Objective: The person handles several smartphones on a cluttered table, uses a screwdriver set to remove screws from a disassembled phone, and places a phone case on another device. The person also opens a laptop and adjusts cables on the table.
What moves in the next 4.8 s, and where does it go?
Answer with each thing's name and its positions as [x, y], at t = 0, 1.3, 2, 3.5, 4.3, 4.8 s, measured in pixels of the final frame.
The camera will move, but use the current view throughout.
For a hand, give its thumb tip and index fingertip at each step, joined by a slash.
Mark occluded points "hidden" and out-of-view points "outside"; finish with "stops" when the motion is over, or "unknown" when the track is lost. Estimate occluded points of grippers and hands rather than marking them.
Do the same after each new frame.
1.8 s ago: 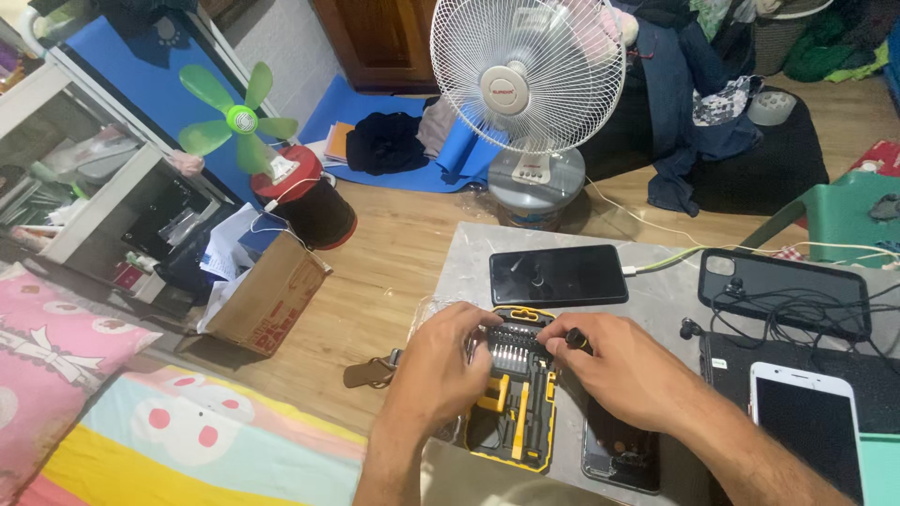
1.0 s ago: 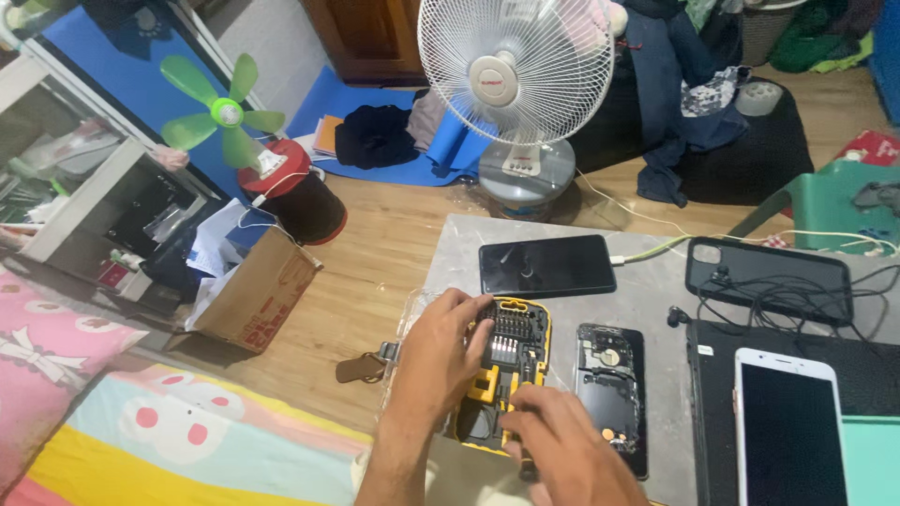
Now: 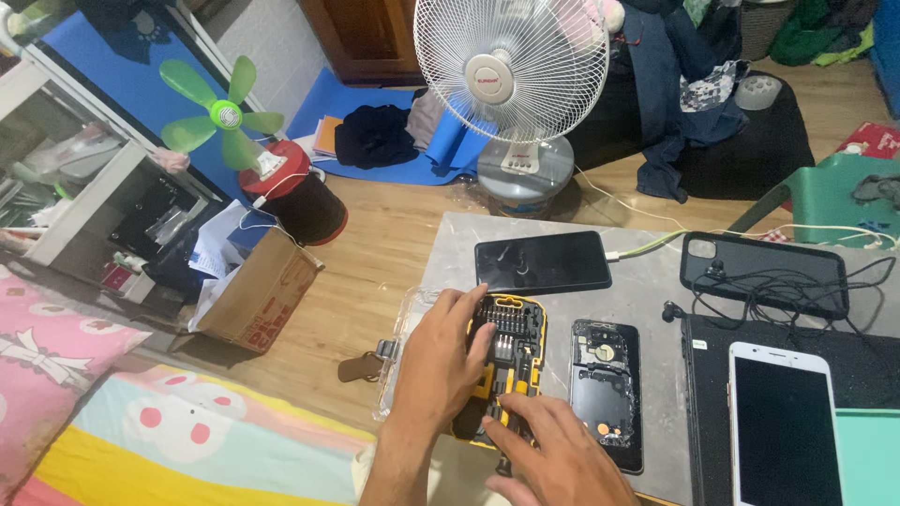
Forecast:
black phone with back cover removed: [607, 394] [607, 394] [639, 397] [699, 393] [728, 379] [723, 371]
left hand: [491, 327]/[483, 284] [625, 495]/[626, 446] [621, 473]/[629, 443] [671, 447]/[636, 360] [679, 332]/[655, 299] [635, 332]/[704, 357]
right hand: [495, 488]/[492, 427] [716, 451]/[729, 411] [674, 410]/[676, 371] [670, 385]/[678, 340] [742, 380]/[775, 296] [829, 411]/[881, 374]

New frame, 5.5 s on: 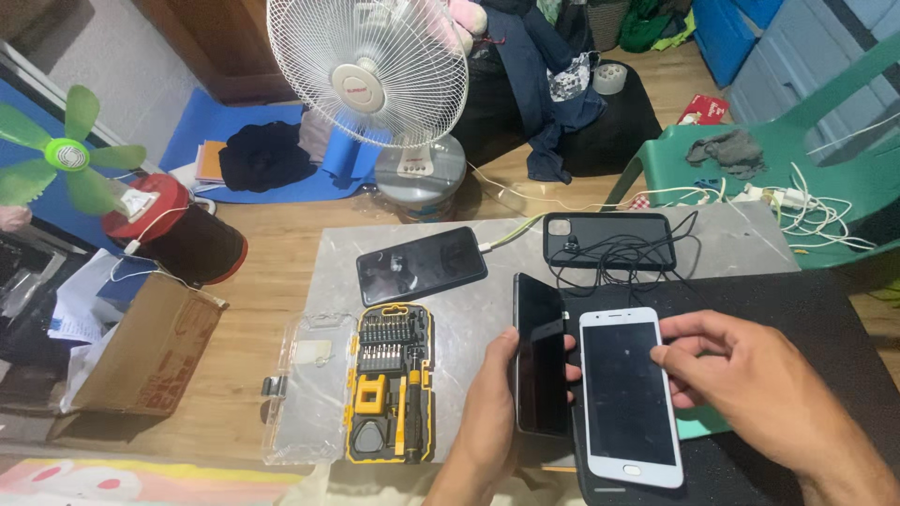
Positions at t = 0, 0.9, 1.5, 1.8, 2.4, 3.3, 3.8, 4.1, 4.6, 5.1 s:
black phone with back cover removed: [541, 356] [506, 362] [532, 345] [512, 340] [503, 374] [504, 382] stops
white smartphone: [630, 395] [578, 382] [691, 338] [662, 351] [618, 358] [573, 343] [558, 353] [531, 359] [638, 399] [642, 388]
mint green phone case: [706, 403] [706, 403] [706, 403] [706, 403] [706, 403] [706, 403] [706, 395] [712, 376] [697, 325] [614, 331]
left hand: [505, 332]/[568, 343] [473, 340]/[515, 337] [577, 377]/[543, 327] [528, 356]/[517, 329] [508, 380]/[467, 317] [533, 327]/[545, 322] [521, 335]/[531, 330] [494, 342]/[504, 337] [603, 382]/[600, 380] [608, 372]/[581, 389]
right hand: [661, 358]/[664, 343] [607, 339]/[601, 334] [740, 299]/[733, 286] [710, 313]/[700, 299] [655, 314]/[647, 301] [611, 299]/[600, 294] [673, 359]/[684, 354] [683, 332]/[691, 326] [697, 276]/[700, 271] [611, 274]/[620, 270]

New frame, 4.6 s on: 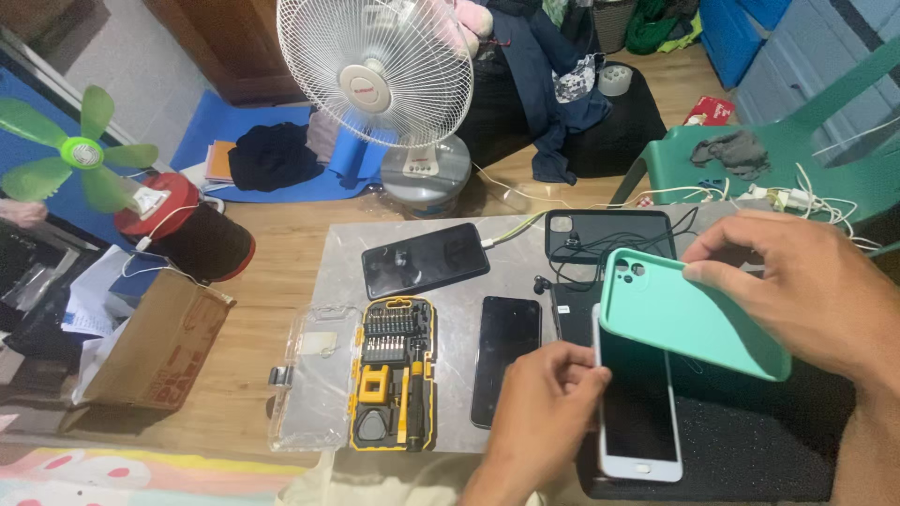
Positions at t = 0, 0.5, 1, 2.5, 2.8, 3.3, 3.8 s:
black phone with back cover removed: [506, 361] [506, 361] [506, 361] [497, 364] [492, 361] [488, 346] [509, 340]
mint green phone case: [693, 315] [608, 312] [581, 308] [609, 281] [613, 289] [573, 327] [546, 340]
left hand: [603, 375]/[600, 374] [608, 365]/[581, 382] [569, 354]/[569, 346] [533, 368]/[465, 285] [527, 360]/[460, 283] [525, 340]/[453, 272] [553, 335]/[474, 268]
right hand: [696, 271]/[700, 267] [611, 268]/[620, 264] [598, 267]/[604, 266] [649, 264]/[660, 256] [651, 276]/[663, 257] [607, 317]/[614, 287] [575, 331]/[575, 305]

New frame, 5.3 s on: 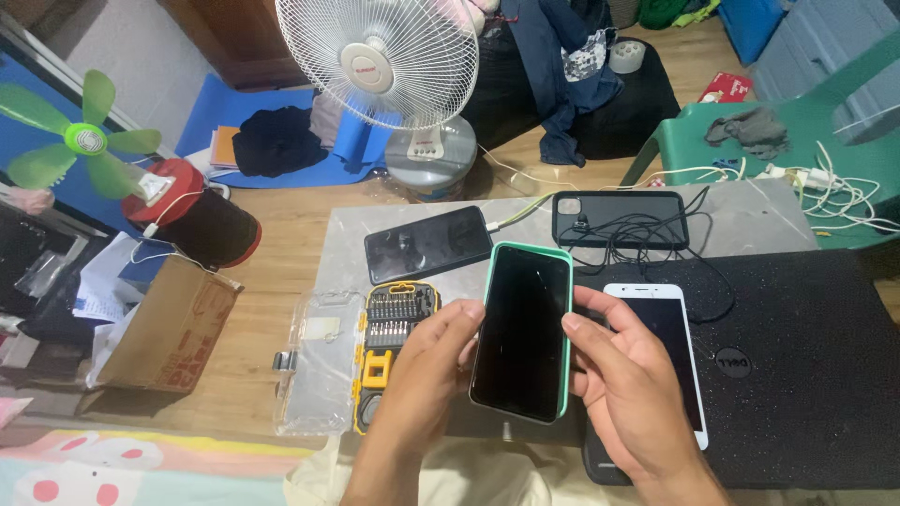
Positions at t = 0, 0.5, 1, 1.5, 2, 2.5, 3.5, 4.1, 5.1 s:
black phone with back cover removed: [522, 335] [531, 322] [523, 323] [516, 299] [527, 282] [547, 276] [540, 385] [574, 382] [613, 367]
white smartphone: [657, 363] [657, 363] [657, 363] [657, 363] [657, 363] [657, 363] [657, 363] [663, 354] [715, 340]
mint green phone case: [527, 330] [531, 319] [523, 323] [516, 299] [527, 282] [547, 276] [540, 385] [574, 382] [612, 367]
left hand: [475, 307]/[499, 318] [487, 307]/[500, 323] [486, 250]/[505, 233] [477, 228]/[497, 224] [484, 235]/[507, 235] [518, 303]/[526, 285] [517, 416]/[515, 398] [551, 415]/[547, 394] [596, 398]/[579, 376]
right hand: [577, 321]/[565, 294] [565, 334]/[561, 289] [556, 365]/[557, 295] [541, 376]/[542, 272] [552, 355]/[559, 279] [582, 340]/[587, 278] [630, 339]/[679, 284] [620, 343]/[659, 270] [672, 327]/[714, 257]

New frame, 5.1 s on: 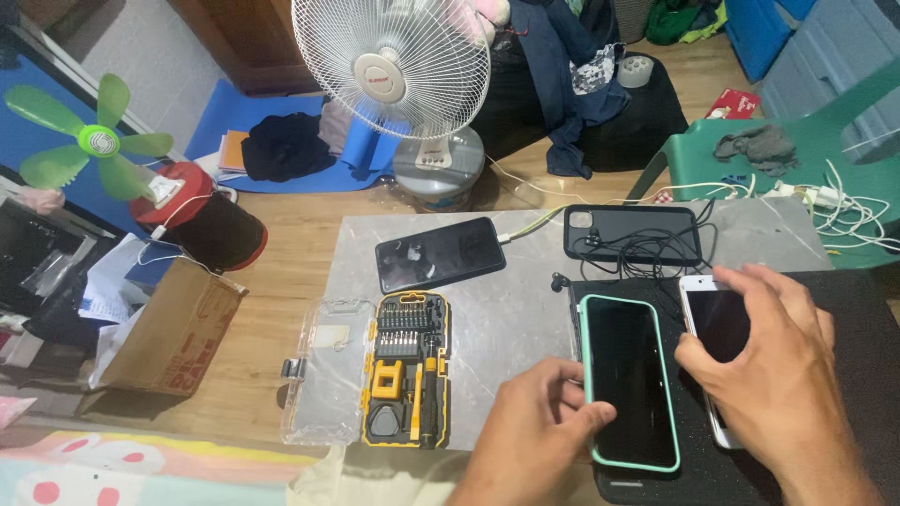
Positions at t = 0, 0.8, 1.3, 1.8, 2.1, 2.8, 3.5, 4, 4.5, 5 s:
black phone with back cover removed: [629, 382] [639, 386] [636, 380] [637, 378] [621, 385] [486, 357] [489, 397] stops
white smartphone: [731, 358] [718, 365] [718, 365] [721, 367] [723, 362] [516, 348] [515, 352] [530, 356] stops
mint green phone case: [629, 382] [638, 386] [635, 380] [636, 378] [619, 384] [480, 358] [479, 313] stops
left hand: [611, 413]/[593, 390] [622, 420]/[589, 392] [621, 419]/[582, 356] [619, 416]/[588, 365] [596, 419]/[579, 388] [483, 383]/[458, 357] [483, 369]/[466, 339] [532, 343]/[516, 309] [597, 314]/[596, 293] [577, 298]/[586, 292]
right hand: [687, 344]/[731, 274] [680, 348]/[711, 283] [679, 352]/[712, 293] [681, 349]/[719, 284] [679, 344]/[716, 275] [489, 336]/[496, 269] [477, 339]/[500, 274] [672, 315]/[690, 286] [669, 278]/[654, 262] [661, 273]/[642, 266]

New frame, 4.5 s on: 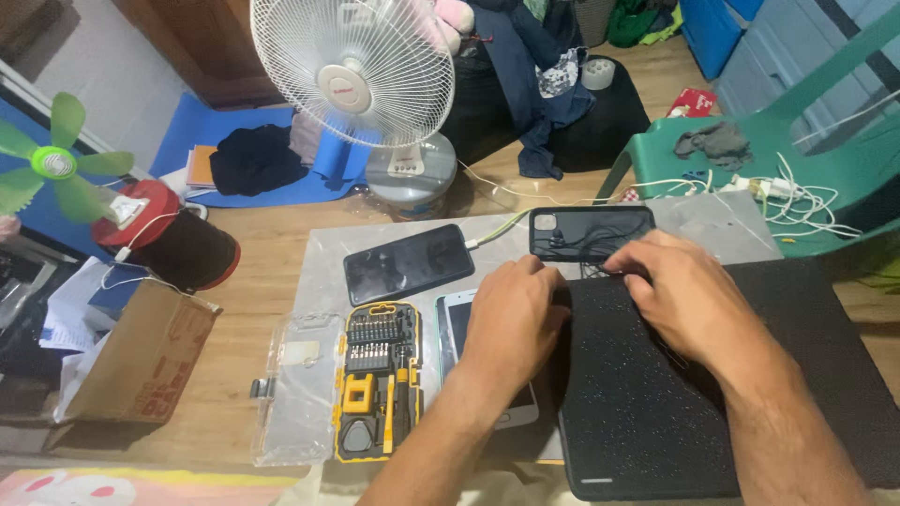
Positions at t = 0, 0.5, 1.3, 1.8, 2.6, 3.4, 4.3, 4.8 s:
black wired earphones: [598, 249] [595, 239] [582, 229] stops
left hand: [559, 316]/[557, 295] [540, 300]/[548, 293] [530, 328]/[554, 308] [528, 322]/[547, 315] [475, 334]/[482, 328] [498, 346]/[509, 320] [610, 494]/[624, 399] [583, 479]/[607, 390]
right hand: [627, 275]/[613, 261] [620, 271]/[603, 265] [582, 269]/[576, 258] [550, 279]/[549, 262] [525, 291]/[528, 276] [576, 289]/[572, 277] [713, 472]/[696, 359] [690, 485]/[656, 384]

